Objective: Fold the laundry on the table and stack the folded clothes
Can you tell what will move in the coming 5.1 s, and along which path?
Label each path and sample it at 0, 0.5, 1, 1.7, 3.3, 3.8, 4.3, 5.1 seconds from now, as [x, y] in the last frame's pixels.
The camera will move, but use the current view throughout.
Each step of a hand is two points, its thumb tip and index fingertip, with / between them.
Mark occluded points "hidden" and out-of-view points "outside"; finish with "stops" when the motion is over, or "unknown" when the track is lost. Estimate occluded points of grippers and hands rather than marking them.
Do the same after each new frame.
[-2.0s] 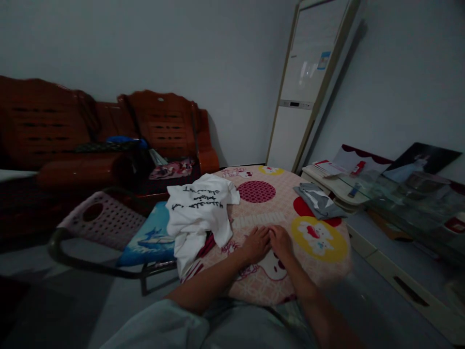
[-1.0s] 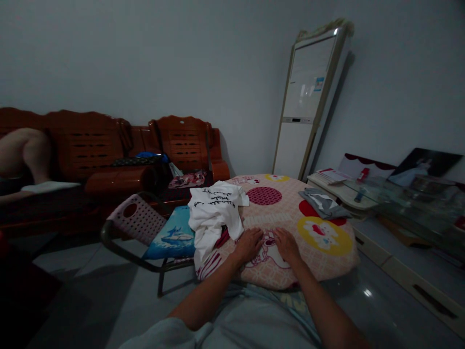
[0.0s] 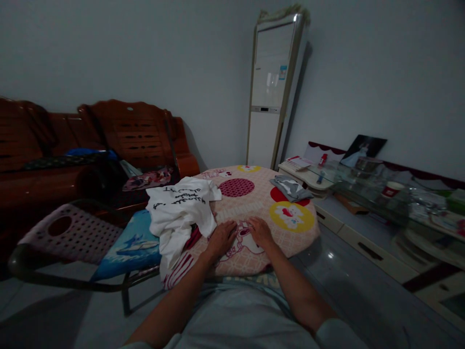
white T-shirt with black lettering: [182, 199] [182, 199] [182, 199] [186, 200] [247, 203] [243, 202] [265, 200] [245, 225]
left hand: [236, 233]/[238, 225] [235, 233]/[237, 225] [232, 233]/[235, 222] [179, 215]/[187, 206] [211, 201]/[208, 196] [244, 221]/[248, 221] [230, 182]/[230, 185] [225, 214]/[227, 206]
right hand: [250, 226]/[245, 221] [250, 227]/[245, 221] [250, 227]/[246, 222] [250, 228]/[246, 223] [286, 194]/[285, 194] unknown

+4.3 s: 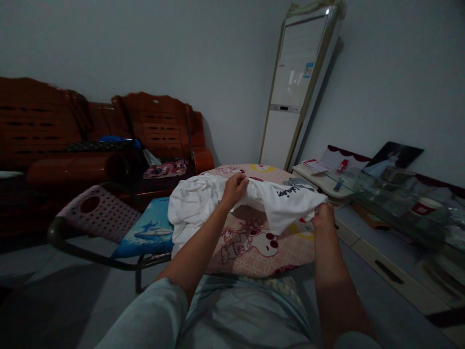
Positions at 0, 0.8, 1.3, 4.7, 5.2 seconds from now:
white T-shirt with black lettering: [280, 202] [256, 224] [256, 225] [255, 186] [253, 189]
left hand: [246, 179]/[246, 182] [237, 210]/[239, 203] [245, 208]/[250, 198] [220, 174]/[221, 169] [220, 195]/[226, 190]
right hand: [314, 197]/[314, 194] [278, 207]/[278, 204] [273, 200]/[272, 202] unknown

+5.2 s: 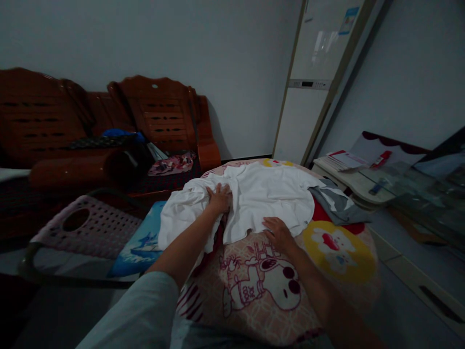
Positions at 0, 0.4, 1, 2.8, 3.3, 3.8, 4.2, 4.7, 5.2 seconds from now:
white T-shirt with black lettering: [267, 199] [267, 199] [267, 199] [270, 198] [279, 201] [278, 214] stops
left hand: [226, 204]/[234, 196] [215, 191]/[216, 187] [218, 193]/[222, 189] [238, 228]/[245, 221] [241, 221]/[246, 220] [245, 247]/[245, 250] [246, 249]/[241, 254] [225, 220]/[230, 217] [233, 222]/[235, 215]
right hand: [267, 231]/[260, 224] [265, 231]/[261, 226] [265, 232]/[261, 225] [306, 218]/[306, 216] [355, 209]/[355, 207] unknown

